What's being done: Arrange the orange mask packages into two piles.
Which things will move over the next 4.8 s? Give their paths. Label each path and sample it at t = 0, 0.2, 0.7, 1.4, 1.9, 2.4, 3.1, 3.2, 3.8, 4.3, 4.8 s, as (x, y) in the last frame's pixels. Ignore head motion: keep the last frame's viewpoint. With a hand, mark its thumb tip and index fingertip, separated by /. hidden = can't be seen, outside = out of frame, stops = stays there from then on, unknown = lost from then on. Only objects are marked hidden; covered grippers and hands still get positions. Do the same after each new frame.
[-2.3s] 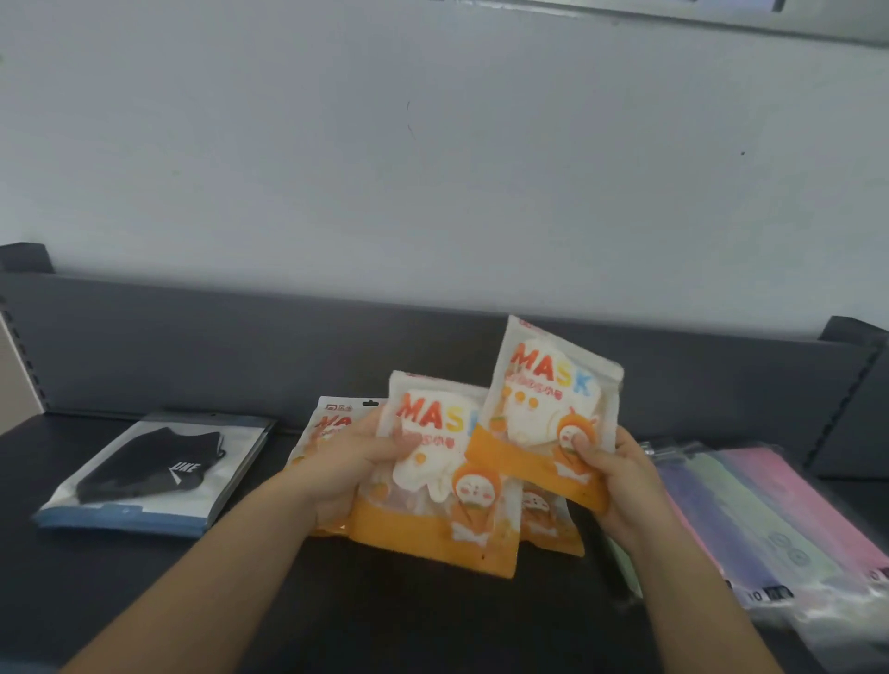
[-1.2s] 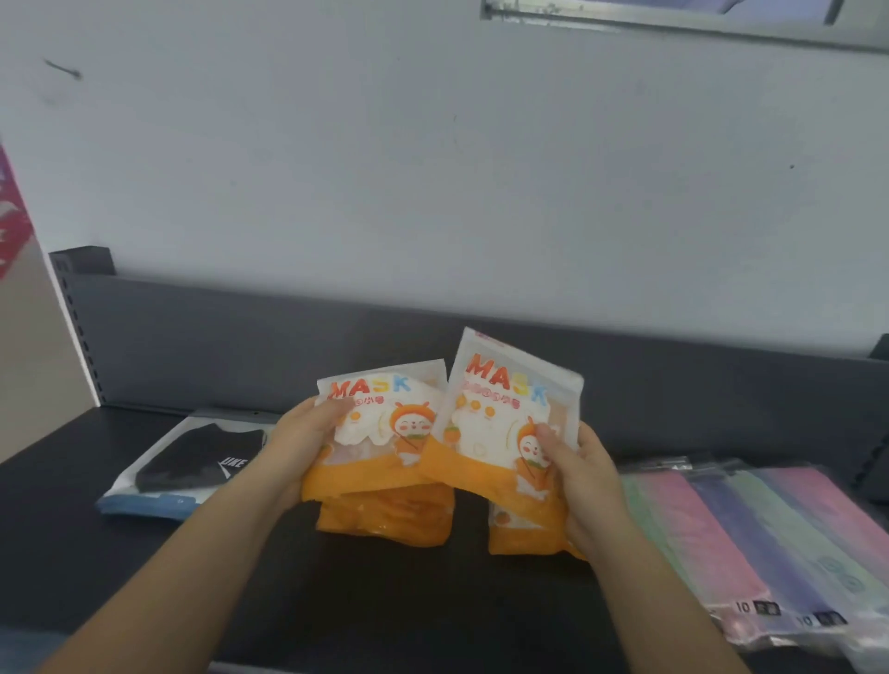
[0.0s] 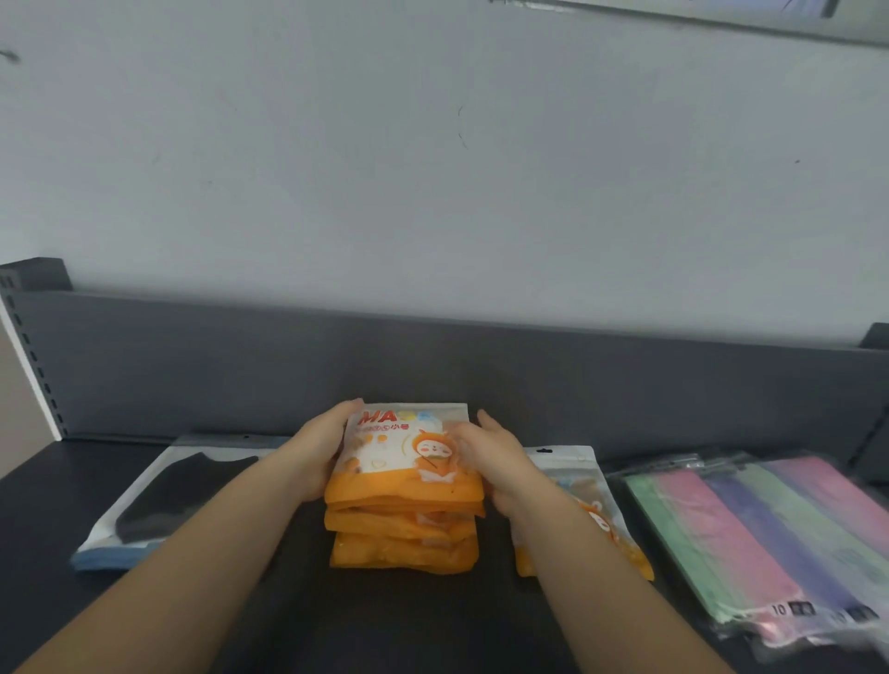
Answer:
orange mask package: (403, 517) (401, 516) (401, 516) (401, 516) (401, 516) (401, 516) (401, 516) (401, 516) (412, 493) (426, 430) (569, 396)
orange mask package: (406, 454) (404, 453) (404, 453) (404, 453) (404, 453) (404, 453) (404, 453) (404, 453) (424, 486) (435, 431) (586, 421)
orange mask package: (581, 507) (581, 507) (607, 523) (653, 532) (617, 541) (553, 434) (372, 458) (368, 455) (390, 447) (509, 447) (628, 496)
left hand: (367, 403)/(381, 427) (369, 391)/(364, 413) (555, 401)/(528, 349) (568, 515)/(539, 470) (602, 584)/(567, 505) (481, 447)/(489, 390) (407, 480)/(387, 410) (384, 444)/(364, 395) (396, 427)/(380, 403) (477, 434)/(469, 424) (581, 517)/(513, 431)
right hand: (446, 427)/(477, 412) (480, 427)/(502, 411) (575, 475)/(576, 462) (593, 509)/(595, 489) (586, 532)/(581, 496) (521, 411)/(524, 386) (445, 427)/(456, 408) (448, 428)/(460, 409) (449, 433)/(484, 409) (529, 458)/(549, 404) (602, 506)/(617, 448)

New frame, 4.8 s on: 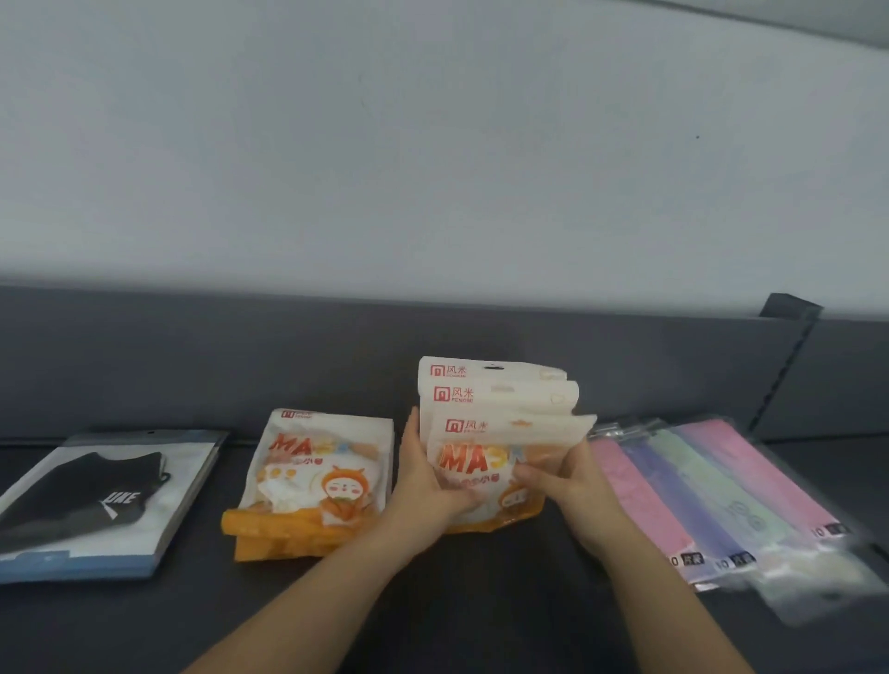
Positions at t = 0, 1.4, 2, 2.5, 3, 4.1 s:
orange mask package: (486, 372) (469, 522) stops
orange mask package: (497, 396) (482, 517) (444, 482) (464, 471) (464, 471) (468, 489)
orange mask package: (493, 466) (462, 450) (330, 468) (316, 460) (335, 462) (306, 471)
left hand: (490, 490)/(429, 410) (481, 475)/(499, 424) (347, 525)/(362, 477) (290, 458)/(295, 453) (357, 462)/(354, 398) (455, 488)/(475, 438)
right hand: (512, 478)/(530, 421) (496, 426)/(515, 407) (433, 433)/(434, 410) (354, 478)/(356, 435) (411, 461)/(417, 425) (486, 481)/(500, 438)

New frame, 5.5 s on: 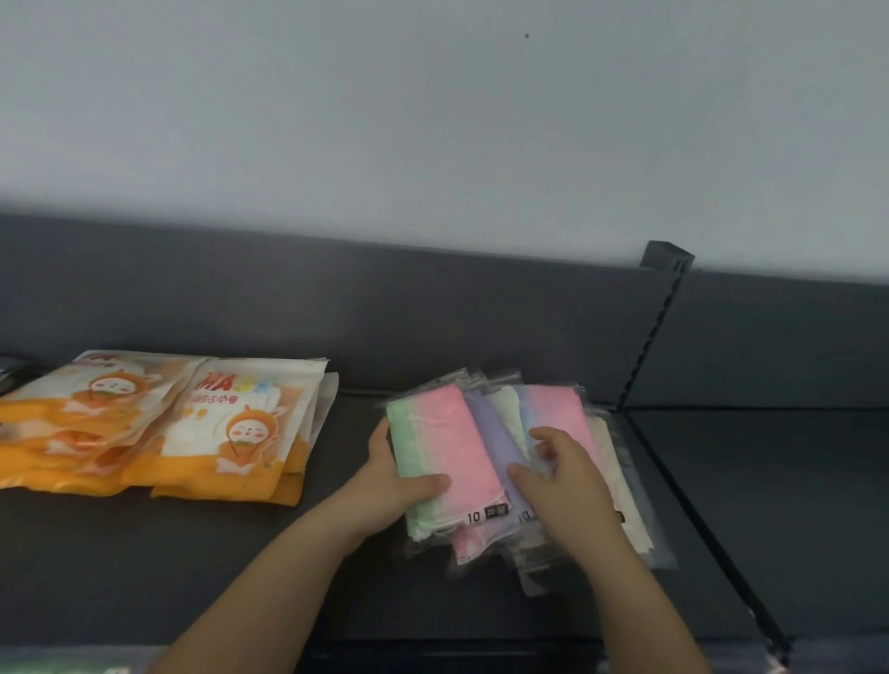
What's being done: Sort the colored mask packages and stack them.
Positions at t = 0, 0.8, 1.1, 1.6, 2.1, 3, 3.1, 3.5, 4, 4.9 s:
green and pink mask pack: (444, 461) (412, 439) (410, 410) (409, 425) (420, 464) (389, 471) (398, 472) (412, 451) (425, 431) (601, 362)
pink and purple mask pack: (497, 459) (457, 406) (483, 409) hidden hidden hidden hidden (360, 458) (360, 444) (415, 440)
pale green mask pack: (508, 414) (471, 363) hidden hidden hidden hidden hidden hidden hidden (356, 404)
blue and pink mask pack: (558, 424) (558, 424) (558, 424) (558, 424) (558, 430) (451, 439) (473, 430) (528, 445) (484, 414) (528, 379)
left hand: (446, 479)/(392, 415) (429, 486)/(406, 426) (425, 468)/(374, 379) (405, 488)/(383, 436) (419, 501)/(403, 476) (384, 452)/(404, 459) (386, 462)/(397, 465) (382, 449)/(381, 448) (391, 450)/(397, 424) (379, 441)/(379, 420)
right hand: (515, 464)/(531, 427) (491, 468)/(515, 405) (441, 474)/(482, 394) (450, 468)/(462, 407) (582, 437)/(617, 405) (490, 443)/(493, 415) (513, 436)/(518, 403) (565, 449)/(583, 413) (444, 455)/(464, 431) (599, 417)/(625, 394)

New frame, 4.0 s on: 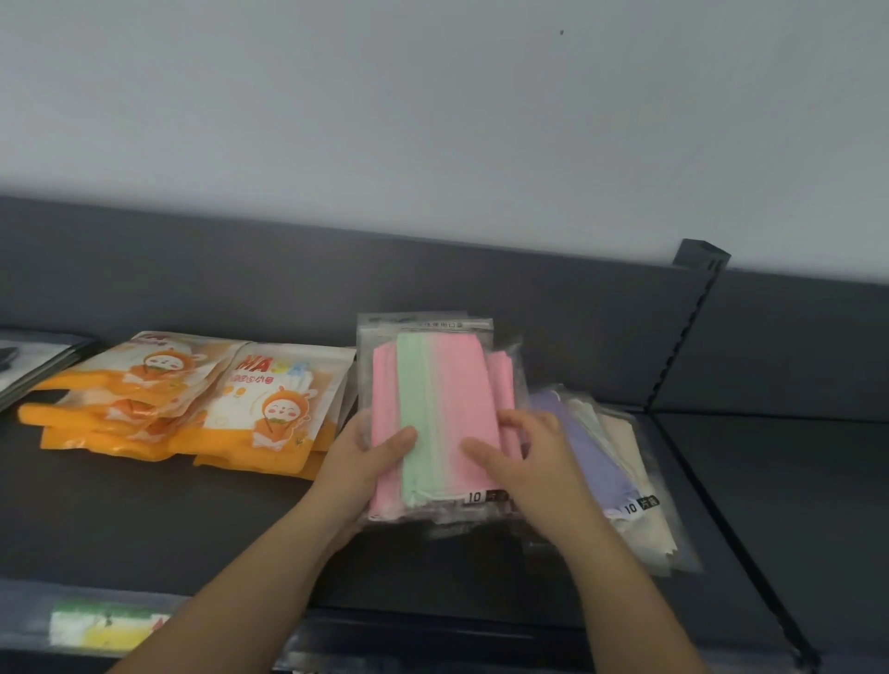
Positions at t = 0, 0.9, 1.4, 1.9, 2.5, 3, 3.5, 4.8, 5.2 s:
green and pink mask pack: (447, 417) (631, 357) (571, 366) (478, 373) (454, 439) (466, 395) (467, 430) (513, 428) (513, 428)
pink and purple mask pack: (385, 424) (437, 424) (433, 428) (400, 397) hidden hidden hidden hidden hidden
pale green mask pack: hidden (382, 387) (378, 383) (386, 341) hidden hidden hidden hidden hidden
blue and pink mask pack: (506, 403) (554, 372) (502, 381) (417, 387) hidden hidden hidden hidden hidden
pink and purple mask pack: (583, 456) (583, 456) (583, 456) (583, 456) (583, 456) (583, 456) (583, 456) (662, 477) (726, 481)
cream mask pack: (642, 521) (642, 521) (642, 521) (642, 521) (642, 521) (642, 521) (642, 521) hidden (661, 480)
left hand: (414, 432)/(420, 409) (403, 424)/(404, 405) (409, 427)/(405, 400) (438, 436)/(425, 387) (419, 509)/(421, 440) (450, 489)/(419, 402) (454, 475)/(426, 445) (628, 439)/(572, 434) (626, 457)/(595, 445)
right hand: (465, 439)/(485, 419) (623, 412)/(651, 391) (564, 420)/(570, 398) (487, 432)/(526, 384) (454, 480)/(499, 397) (456, 459)/(496, 397) (467, 461)/(480, 434) (636, 483)/(684, 490) (704, 495)/(727, 512)

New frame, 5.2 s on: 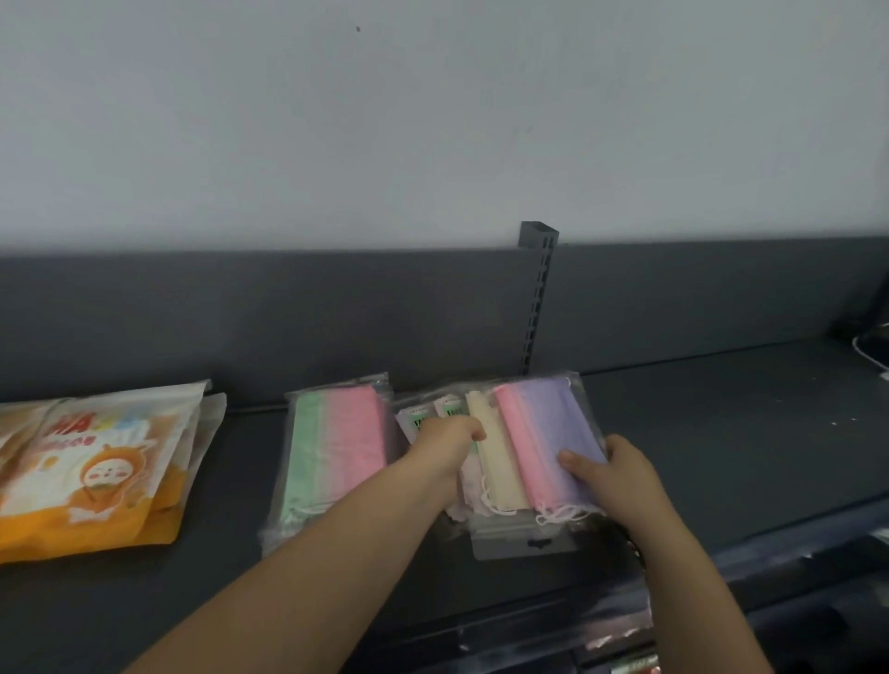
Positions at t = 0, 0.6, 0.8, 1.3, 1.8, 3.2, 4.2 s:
pink and purple mask pack: (551, 442) (536, 410) (512, 393) (492, 354) (365, 415) (344, 423) (344, 423)
cream mask pack: (495, 456) (484, 419) (457, 403) (426, 354) (304, 441) (293, 476) (293, 476)
white mask pack with green label: (456, 424) (457, 389) (431, 389) (319, 404) (302, 444) hidden hidden
peach mask pack with green label: (490, 427) (490, 427) (490, 427) (490, 427) (490, 427) (512, 439) (577, 393)
white mask packs with green labels: hidden hidden hidden (453, 485) (453, 485) (439, 435) (519, 383)
left hand: (489, 436)/(470, 429) (484, 436)/(482, 416) (451, 386)/(457, 380) (298, 393)/(309, 397) (283, 396)/(317, 423) (538, 434)/(514, 434) (512, 385)/(523, 384)
right hand: (563, 454)/(585, 464) (548, 436)/(559, 414) (531, 417)/(532, 400) (509, 383)/(513, 368) (384, 427)/(398, 416) (535, 456)/(545, 444) (558, 453)/(553, 413)

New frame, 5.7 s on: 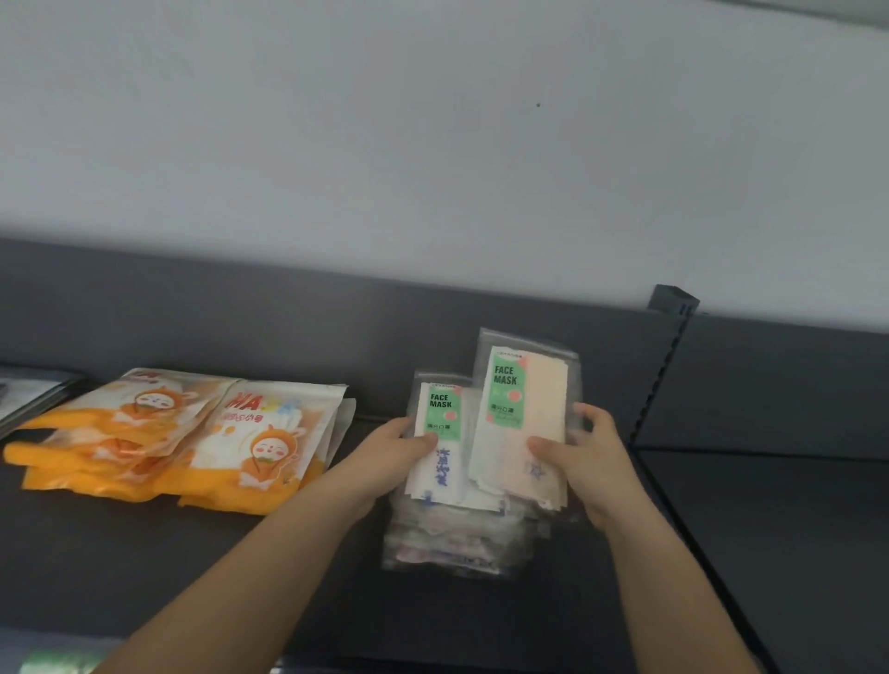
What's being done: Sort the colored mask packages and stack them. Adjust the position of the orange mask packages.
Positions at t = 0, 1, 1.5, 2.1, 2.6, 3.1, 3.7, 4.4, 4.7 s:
orange mask package: (326, 447) (326, 447) (326, 447) (326, 447) (326, 447) (310, 489) hidden hidden hidden
orange mask package: (257, 442) (257, 442) (257, 442) (257, 442) (257, 442) (253, 447) (289, 439) (304, 432) (293, 433)
orange mask package: (136, 403) (136, 403) (136, 403) (136, 403) (87, 415) (98, 417) (116, 419) (96, 410) (93, 399)
pile of orange mask packages: (97, 467) (97, 467) (97, 467) (97, 467) (109, 468) (107, 472) (130, 471) (93, 455) (60, 459)
peach mask pack with green label: (522, 424) (466, 441) (463, 439) (473, 437) (448, 438) (456, 439) stops
white mask packs with green labels: (447, 445) (453, 497) (454, 498) (468, 496) hidden hidden hidden hidden hidden
left hand: (434, 440)/(435, 434) (437, 419)/(464, 443) (420, 418)/(452, 439) (370, 402)/(359, 391) (98, 424)/(121, 379) outside/(21, 440) (97, 505)/(138, 406) (121, 468)/(151, 386) (218, 425)/(232, 381)
right hand: (529, 441)/(565, 407) (506, 443)/(477, 450) (508, 430)/(477, 445) (523, 441)/(515, 443) (441, 437)/(451, 405) (193, 534)/(226, 477) (169, 509)/(182, 438) (196, 486)/(221, 432) (243, 458)/(277, 404)

